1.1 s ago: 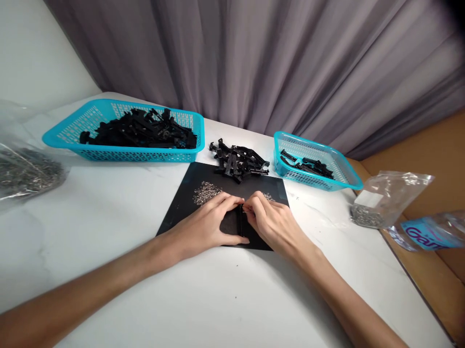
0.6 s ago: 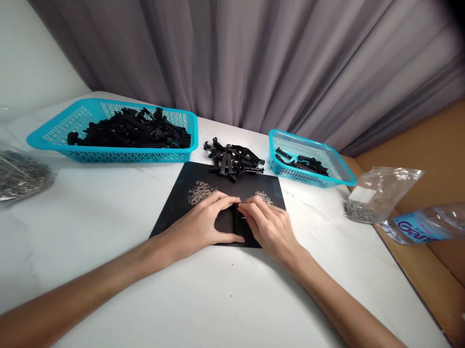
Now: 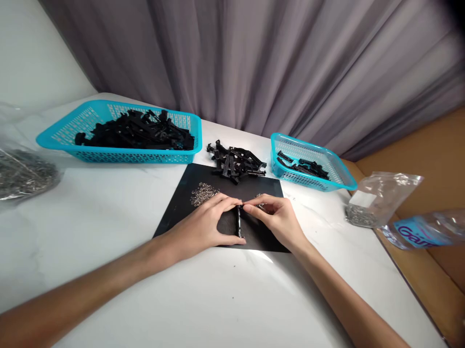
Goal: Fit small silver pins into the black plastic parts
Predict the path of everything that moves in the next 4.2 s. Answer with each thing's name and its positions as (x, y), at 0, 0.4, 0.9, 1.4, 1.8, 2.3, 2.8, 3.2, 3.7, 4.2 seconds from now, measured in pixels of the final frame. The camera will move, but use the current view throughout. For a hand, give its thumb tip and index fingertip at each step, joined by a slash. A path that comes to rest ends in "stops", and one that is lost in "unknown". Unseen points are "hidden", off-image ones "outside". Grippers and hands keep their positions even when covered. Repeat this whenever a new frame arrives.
black plastic part: (239, 221) (238, 222) (239, 221) (238, 221) (238, 222) (237, 221) (273, 179) (309, 166) hidden hidden
black plastic part: hidden hidden hidden hidden hidden hidden hidden hidden (216, 148) (230, 186)
small thin metal tool: (251, 204) (255, 202) (253, 204) (250, 207) (248, 207) (280, 192) (288, 193) (274, 214) (257, 240) (265, 209)
left hand: (246, 242)/(245, 204) (245, 241)/(245, 205) (245, 242)/(246, 205) (246, 243)/(244, 205) (245, 244)/(244, 205) (244, 243)/(245, 205) (235, 198)/(229, 177) (223, 162)/(222, 158) (219, 153)/(218, 142) (226, 179)/(220, 177)
right hand: (245, 206)/(244, 208) (241, 205)/(246, 208) (273, 186)/(260, 197) (258, 201)/(249, 209) (256, 202)/(244, 208) (270, 192)/(259, 210) (275, 185)/(273, 184) (306, 169)/(302, 167) (260, 231)/(246, 218) (256, 200)/(250, 202)

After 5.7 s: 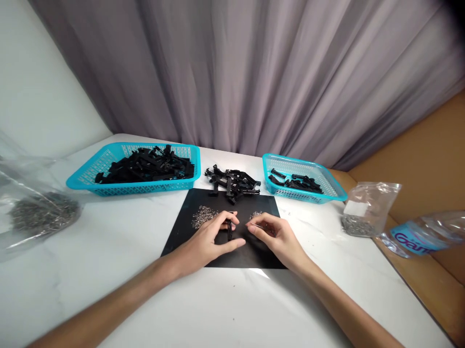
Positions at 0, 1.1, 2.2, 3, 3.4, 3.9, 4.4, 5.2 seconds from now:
black plastic part: (230, 229) (236, 237) stops
small thin metal tool: (257, 226) (256, 225) (249, 224) (248, 226) (250, 220) (254, 220) (276, 206) hidden
left hand: (243, 241)/(239, 226) (248, 260)/(244, 224) (252, 255)/(242, 229) (252, 256)/(242, 227) (252, 256)/(242, 228) (252, 259)/(244, 231) stops
right hand: (250, 226)/(249, 229) (251, 226)/(251, 227) (243, 221)/(240, 225) (245, 225)/(238, 226) (244, 221)/(242, 222) (239, 221)/(243, 223) (268, 207)/(257, 213) (254, 214)/(253, 225)

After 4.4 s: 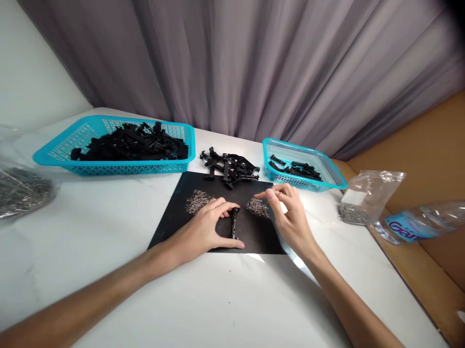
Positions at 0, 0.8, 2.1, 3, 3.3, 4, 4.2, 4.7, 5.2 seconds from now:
small thin metal tool: (275, 191) hidden (258, 200) (249, 210) (250, 206) (249, 208) (249, 208) (248, 210) (245, 211)
right hand: (266, 193)/(254, 199) (251, 200)/(249, 211) (236, 211)/(243, 214) (257, 199)/(251, 210) (255, 198)/(253, 211) (236, 210)/(244, 213) (249, 197)/(247, 209) (253, 202)/(249, 208) (252, 200)/(245, 211)

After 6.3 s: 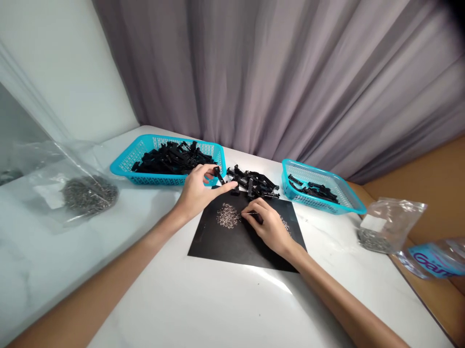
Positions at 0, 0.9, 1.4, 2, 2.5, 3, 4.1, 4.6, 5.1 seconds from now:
black plastic part: (220, 177) (223, 181) (244, 209) (251, 216) (255, 218) (254, 220) (256, 228) (256, 224) (252, 218)
small thin metal tool: (251, 214) (266, 218) (274, 220) (271, 226) (271, 228) (267, 232) (265, 240) (281, 225) (271, 230)
left hand: (235, 183)/(223, 169) (238, 189)/(226, 173) (253, 227)/(254, 197) (260, 234)/(260, 205) (262, 239)/(265, 203) (259, 236)/(264, 207) (256, 239)/(267, 218) (263, 243)/(264, 211) (264, 235)/(256, 208)
right hand: (246, 215)/(242, 216) (251, 220)/(237, 210) (269, 220)/(266, 219) (266, 227)/(262, 226) (264, 228)/(261, 226) (260, 232)/(258, 234) (253, 242)/(255, 245) (278, 219)/(269, 226) (279, 226)/(273, 231)

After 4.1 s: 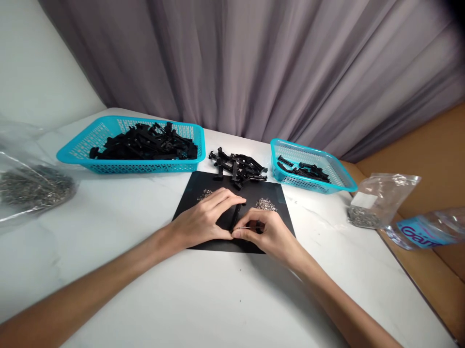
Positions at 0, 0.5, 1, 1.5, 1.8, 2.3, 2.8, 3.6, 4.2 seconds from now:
black plastic part: (235, 217) (235, 212) (230, 207) (230, 209) (233, 208) (238, 198) (314, 168) hidden hidden
black plastic part: hidden hidden hidden hidden hidden hidden hidden (213, 153) (204, 169)
small thin metal tool: (246, 228) (261, 211) (248, 218) (242, 222) (244, 221) hidden hidden hidden (231, 215)
left hand: (237, 228)/(247, 205) (243, 232)/(244, 198) (243, 224)/(235, 194) (237, 224)/(235, 198) (240, 224)/(237, 196) (245, 223)/(240, 187) (216, 179)/(218, 167) (215, 158)/(219, 160) (213, 173)/(216, 171)
right hand: (233, 232)/(235, 234) (257, 205)/(249, 214) (256, 213)/(251, 219) (246, 218)/(240, 224) (253, 211)/(244, 223) (241, 209)/(241, 206) (312, 167)/(312, 164) (286, 183)/(282, 190) (229, 219)/(223, 199)

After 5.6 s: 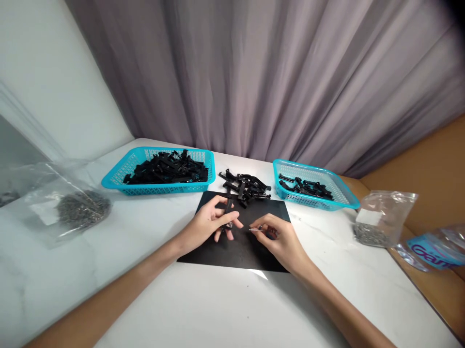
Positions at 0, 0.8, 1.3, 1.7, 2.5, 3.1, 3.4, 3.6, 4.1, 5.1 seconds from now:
black plastic part: (229, 214) (240, 232) (246, 236) (245, 224) (248, 226) (250, 232) (249, 236) (248, 229) (246, 223) (244, 224)
small thin metal tool: (256, 229) (259, 227) (265, 227) (257, 234) (260, 238) (262, 241) (262, 242) (267, 234) (264, 227) (258, 232)
left hand: (239, 212)/(233, 208) (252, 245)/(246, 235) (245, 248)/(253, 229) (243, 238)/(253, 209) (243, 241)/(254, 211) (244, 243)/(256, 215) (243, 245)/(258, 220) (243, 245)/(253, 213) (248, 238)/(249, 207) (246, 239)/(245, 210)
right hand: (256, 230)/(251, 231) (256, 228)/(256, 233) (260, 228)/(258, 230) (253, 233)/(251, 237) (254, 241)/(252, 245) (251, 247)/(254, 246) (248, 251)/(252, 251) (257, 234)/(258, 238) (272, 217)/(264, 227) (267, 221)/(258, 232)

